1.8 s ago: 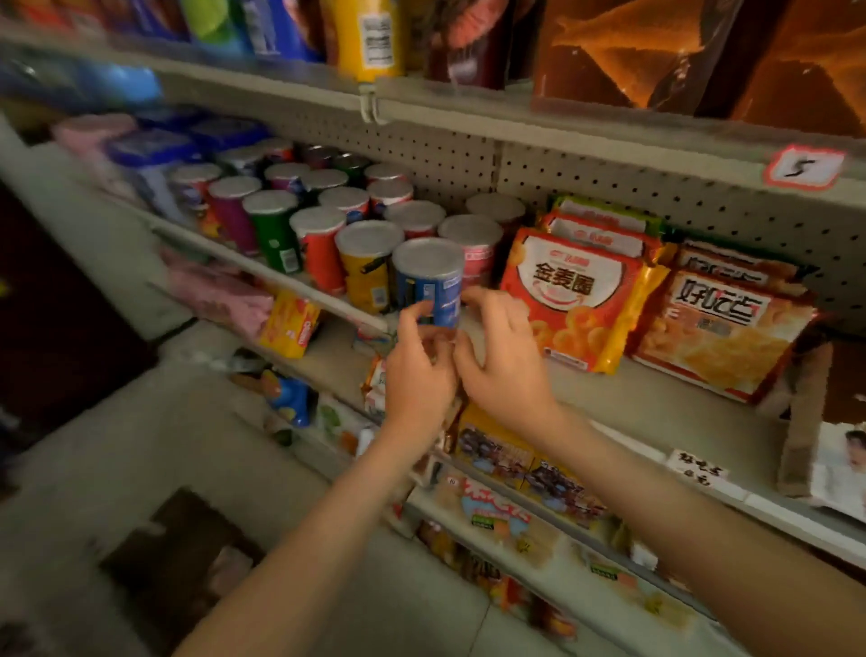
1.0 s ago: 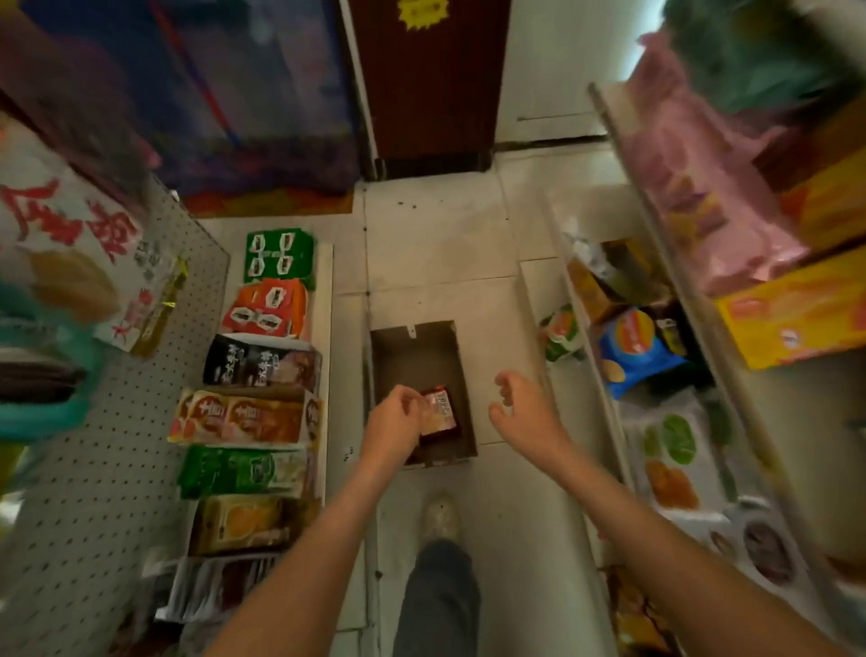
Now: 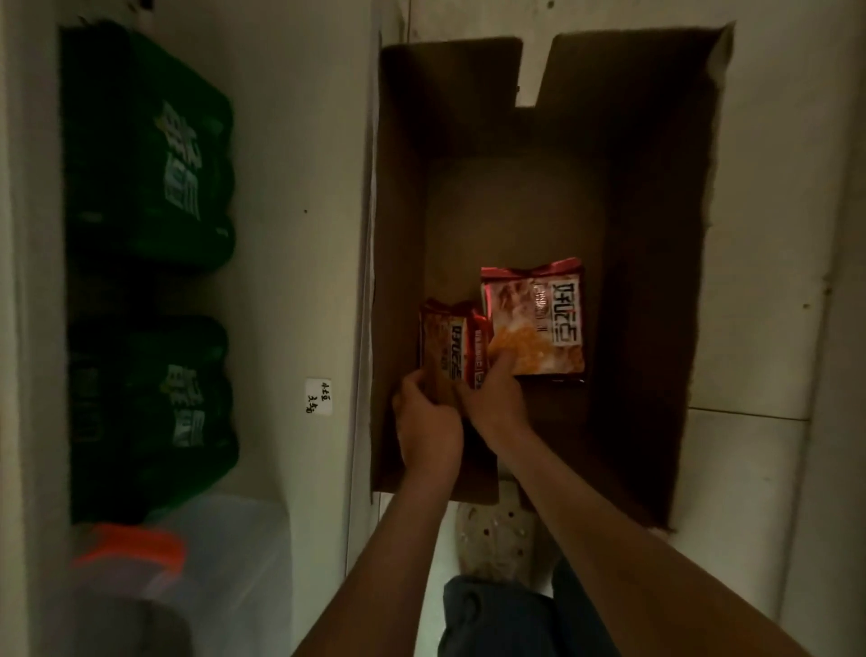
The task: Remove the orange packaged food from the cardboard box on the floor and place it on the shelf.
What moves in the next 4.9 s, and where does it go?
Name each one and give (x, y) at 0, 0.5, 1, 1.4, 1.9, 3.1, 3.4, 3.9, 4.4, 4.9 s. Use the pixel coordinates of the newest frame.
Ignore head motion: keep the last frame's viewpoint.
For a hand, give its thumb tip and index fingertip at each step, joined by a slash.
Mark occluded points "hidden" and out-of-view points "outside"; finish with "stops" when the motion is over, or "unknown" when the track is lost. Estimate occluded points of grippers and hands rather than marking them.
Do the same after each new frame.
orange rice cracker packets: (452, 352) (551, 327) hidden hidden hidden hidden hidden hidden hidden hidden
left hand: (441, 392)/(423, 365) (487, 377)/(470, 317) unknown
right hand: (455, 377)/(481, 357) (584, 356)/(612, 296) unknown

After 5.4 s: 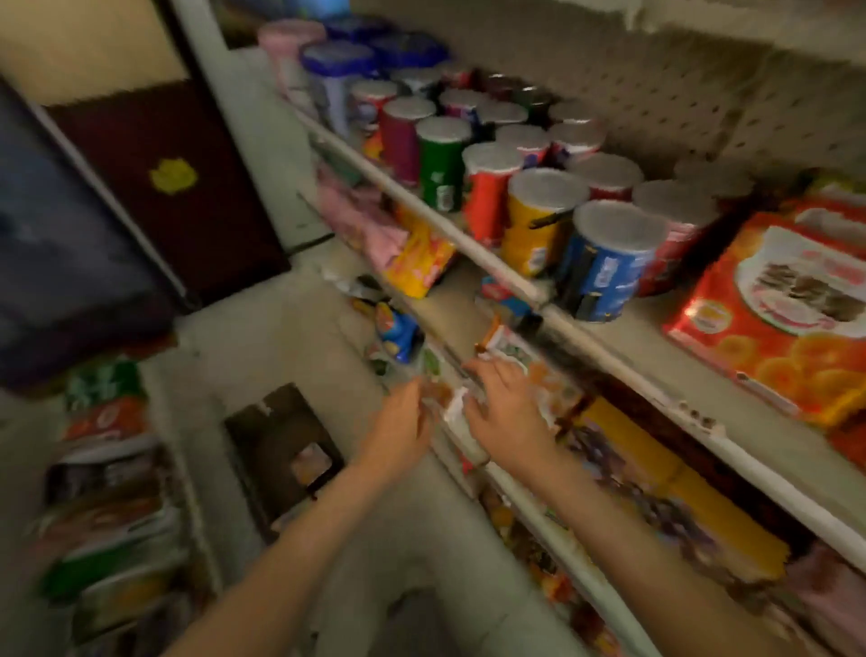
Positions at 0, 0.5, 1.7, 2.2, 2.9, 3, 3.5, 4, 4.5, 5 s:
dark red and orange cracker packet: (310, 465) (310, 465) (302, 458) (249, 387) (296, 260) (319, 257) (478, 315) (758, 408) outside outside
dark red and orange cracker packet: hidden hidden hidden hidden hidden hidden hidden hidden (795, 376) (865, 409)
left hand: (428, 407)/(425, 380) (261, 394)/(266, 390) (293, 453)/(297, 462) (239, 382)/(237, 387) (287, 248)/(278, 245) (310, 240)/(304, 239) (462, 282)/(494, 296) (680, 312)/(716, 362) (734, 337)/(767, 354) (789, 387)/(863, 397)
right hand: (466, 398)/(463, 382) (292, 375)/(288, 368) (296, 451)/(317, 450) (251, 387)/(269, 379) (298, 268)/(317, 252) (313, 256)/(347, 247) (487, 303)/(519, 300) (843, 393)/(859, 398) outside outside

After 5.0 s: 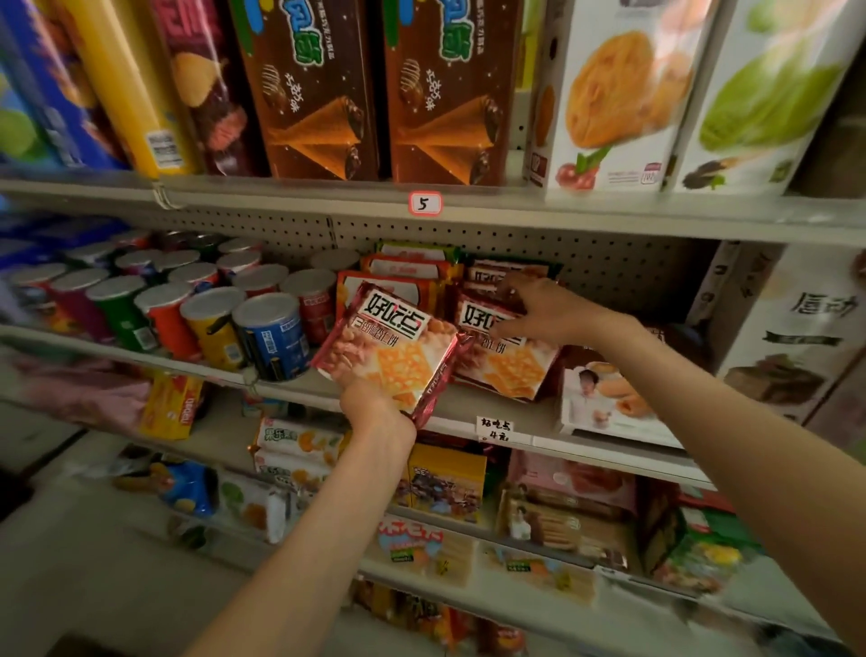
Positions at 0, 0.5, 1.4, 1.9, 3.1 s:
dark red and orange cracker packet: (503, 347) (504, 361) (499, 339) (495, 325) (495, 325)
dark red and orange cracker packet: (388, 352) (415, 344) (483, 347) (484, 377) (493, 374)
left hand: (350, 359)/(386, 347) (372, 352)/(411, 344) (420, 319)/(390, 310) (438, 319)/(422, 316) (468, 388)/(445, 338)
right hand: (486, 329)/(495, 276) (483, 342)/(486, 304) (495, 343)/(496, 302) (495, 369)/(490, 319) (513, 408)/(553, 328)

